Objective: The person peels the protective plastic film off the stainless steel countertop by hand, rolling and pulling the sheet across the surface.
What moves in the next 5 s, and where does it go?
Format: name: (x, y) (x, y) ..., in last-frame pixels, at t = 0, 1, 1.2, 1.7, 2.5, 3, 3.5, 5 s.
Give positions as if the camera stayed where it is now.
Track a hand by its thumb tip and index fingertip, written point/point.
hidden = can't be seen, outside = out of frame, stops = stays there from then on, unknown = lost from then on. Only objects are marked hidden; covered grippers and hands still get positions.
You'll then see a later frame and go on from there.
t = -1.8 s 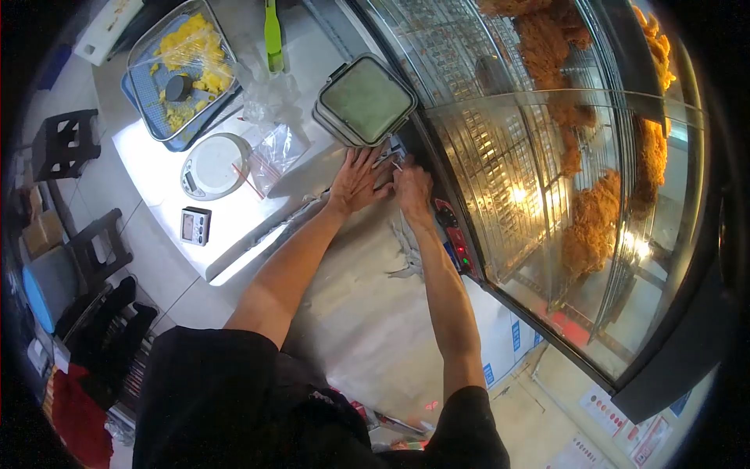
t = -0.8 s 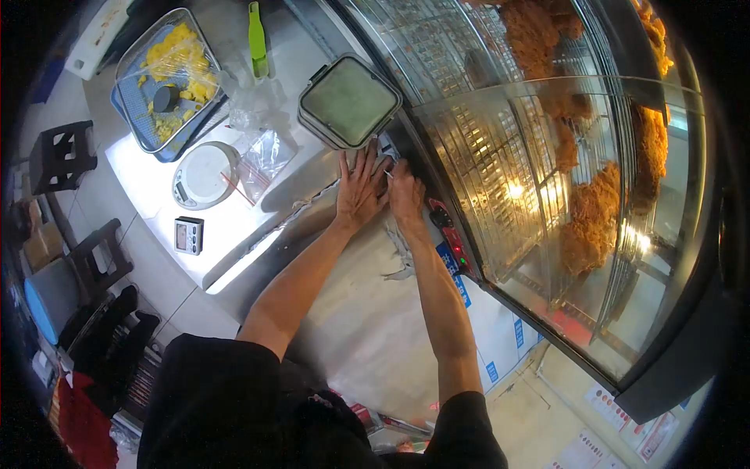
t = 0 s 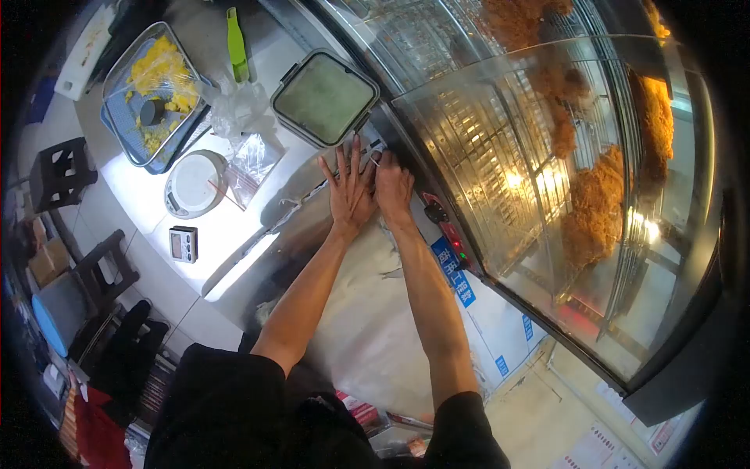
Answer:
white protective plastic film with blue labels: (452, 273) (457, 282) (457, 282) (457, 281) (460, 282) (467, 286) (465, 283) (460, 293)
left hand: (377, 180)/(376, 152) (383, 174)/(372, 143) (384, 174)/(371, 144) (386, 179)/(370, 146) (371, 191)/(376, 169) (381, 190)/(380, 170) (377, 190)/(378, 168) (375, 189)/(378, 174)
right hand: (382, 166)/(384, 160) (381, 177)/(399, 165) (384, 177)/(395, 181) (381, 179)/(394, 184) (396, 203)/(395, 214) (395, 195)/(408, 198) (397, 183)/(394, 188) (406, 217)/(405, 222)

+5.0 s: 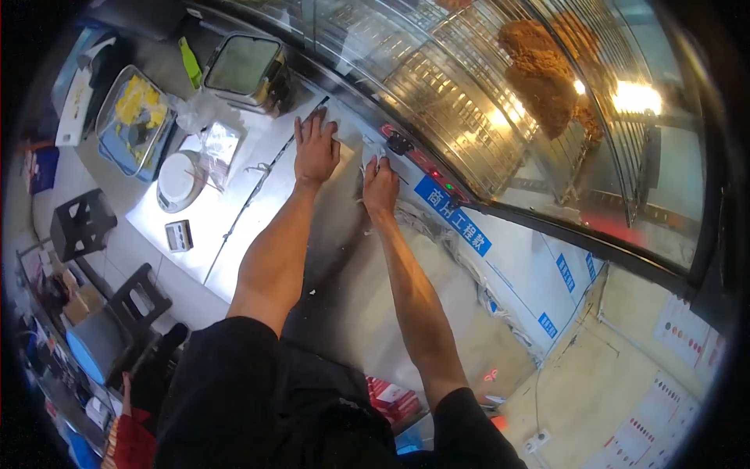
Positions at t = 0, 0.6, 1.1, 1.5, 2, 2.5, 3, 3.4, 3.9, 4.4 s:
white protective plastic film with blue labels: (457, 229) (462, 227) (470, 235) (463, 232) (467, 237) (473, 249) (487, 249) (489, 248) stops
right hand: (372, 159)/(376, 166) (414, 175)/(405, 179) (382, 200)/(410, 194) (395, 199)/(406, 189) (436, 200)/(434, 195) (469, 236)/(472, 229) (519, 246)/(512, 237) (535, 230)/(534, 223) (446, 243)/(460, 240) (467, 225)/(469, 231)

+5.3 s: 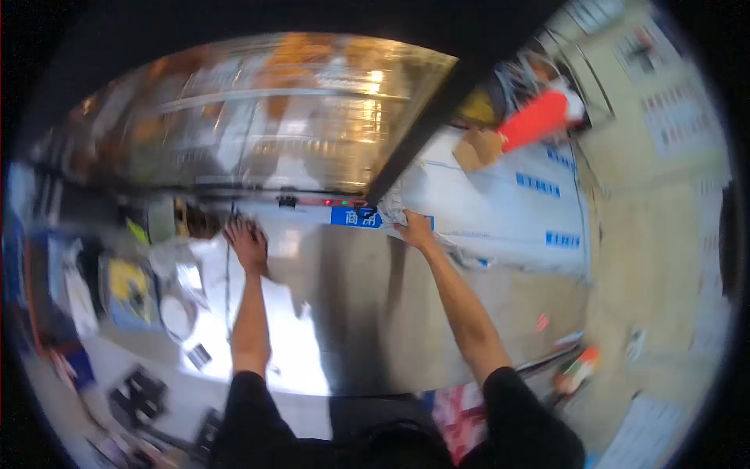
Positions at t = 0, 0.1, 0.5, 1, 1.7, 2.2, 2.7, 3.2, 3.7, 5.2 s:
white protective plastic film with blue labels: (451, 217) (458, 222) (481, 239) (469, 227) (471, 223) (497, 224) (518, 229) (518, 229) (518, 229) (499, 231)
brown paper takeout box: (478, 149) (478, 149) (478, 149) (478, 149) (478, 149) (478, 149) (482, 147) (555, 179) (559, 161) (555, 157)
left hand: (256, 230)/(247, 220) (266, 240)/(262, 230) (432, 265)/(442, 243) (442, 208)/(432, 217) (442, 201)/(435, 210) (443, 200)/(435, 207) (454, 175)/(447, 174) (522, 156)/(508, 128) (519, 154)/(509, 129) (481, 222)/(469, 224)
right hand: (391, 227)/(399, 209) (404, 251)/(418, 227) (479, 285)/(496, 259) (489, 236)/(489, 228) (490, 232)/(493, 224) (495, 188)/(487, 193) (499, 159)/(492, 175) (562, 190)/(553, 191) (552, 168)/(545, 165) (524, 217)/(525, 221)

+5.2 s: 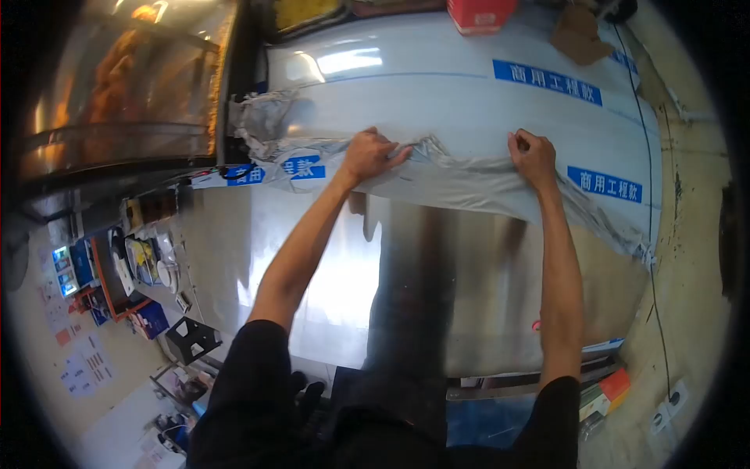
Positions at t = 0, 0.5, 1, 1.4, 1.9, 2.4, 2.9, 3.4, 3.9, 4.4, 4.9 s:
white protective plastic film with blue labels: (445, 164) (361, 168) (370, 170) (357, 163) (325, 162) (360, 151) (388, 162) (395, 157) (403, 158) (405, 149) (403, 141)
left hand: (407, 151)/(387, 157) (295, 185)/(292, 136) (284, 183)/(283, 172) (279, 175)/(278, 164) (278, 161)/(281, 146) (281, 161)/(285, 140) (381, 187)/(371, 135) (389, 159)/(367, 149) (390, 154)/(363, 152) (388, 145)/(363, 148) (384, 139)/(364, 144)
right hand: (504, 137)/(512, 146) (349, 182)/(362, 166) (327, 191)/(339, 177) (327, 181)/(333, 174) (333, 169)/(338, 157) (332, 168)/(347, 146) (391, 152)/(411, 160) (392, 126)/(412, 136) (420, 147)/(436, 162) (421, 139)/(440, 155) (418, 133)/(439, 145)

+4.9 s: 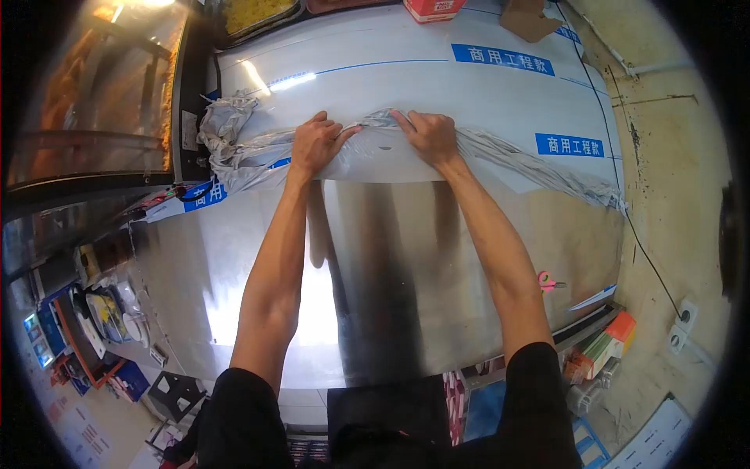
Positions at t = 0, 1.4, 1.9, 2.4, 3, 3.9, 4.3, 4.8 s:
white protective plastic film with blue labels: (377, 129) (428, 147) (438, 152) (446, 156) (443, 149) (443, 144) (460, 151) (461, 151)
left hand: (357, 130)/(334, 139) (358, 128)/(339, 132) (358, 127)/(341, 127) stops
right hand: (392, 119)/(415, 129) (478, 179)/(485, 164) (482, 169)/(486, 157) (493, 183)/(505, 177) (490, 167)/(501, 158) (517, 153)/(527, 141) (536, 177)/(540, 168) (538, 175)/(538, 164)

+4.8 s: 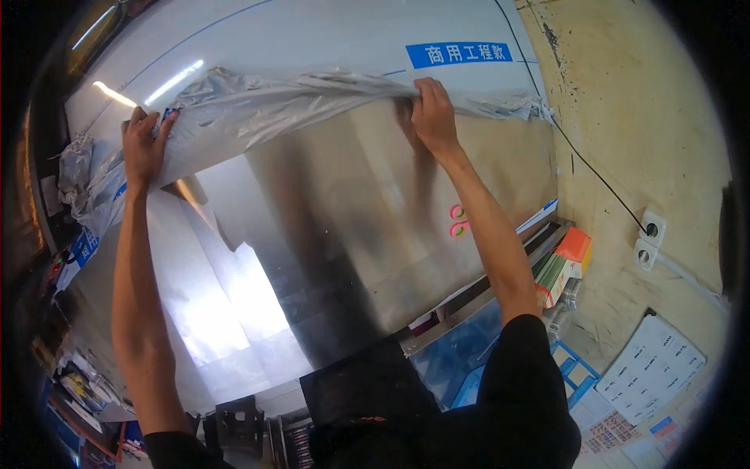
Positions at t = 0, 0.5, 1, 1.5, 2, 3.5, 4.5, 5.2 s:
white protective plastic film with blue labels: (299, 94) (311, 95) (318, 87) (338, 85) (345, 87) (396, 65) (425, 60) (434, 62)
left hand: (172, 116)/(160, 121) (171, 114)/(159, 120) (172, 114)/(159, 118) (285, 120)/(269, 59) (327, 106)/(309, 98) (394, 97)/(391, 55) (421, 76)/(425, 51) (423, 75)/(421, 52)
right hand: (418, 94)/(414, 80) (431, 109)/(437, 86) (445, 90)/(437, 75) (443, 84)/(433, 73) (399, 100)/(400, 80) (403, 78)/(389, 57) (444, 67)/(434, 51) (458, 73)/(459, 64)

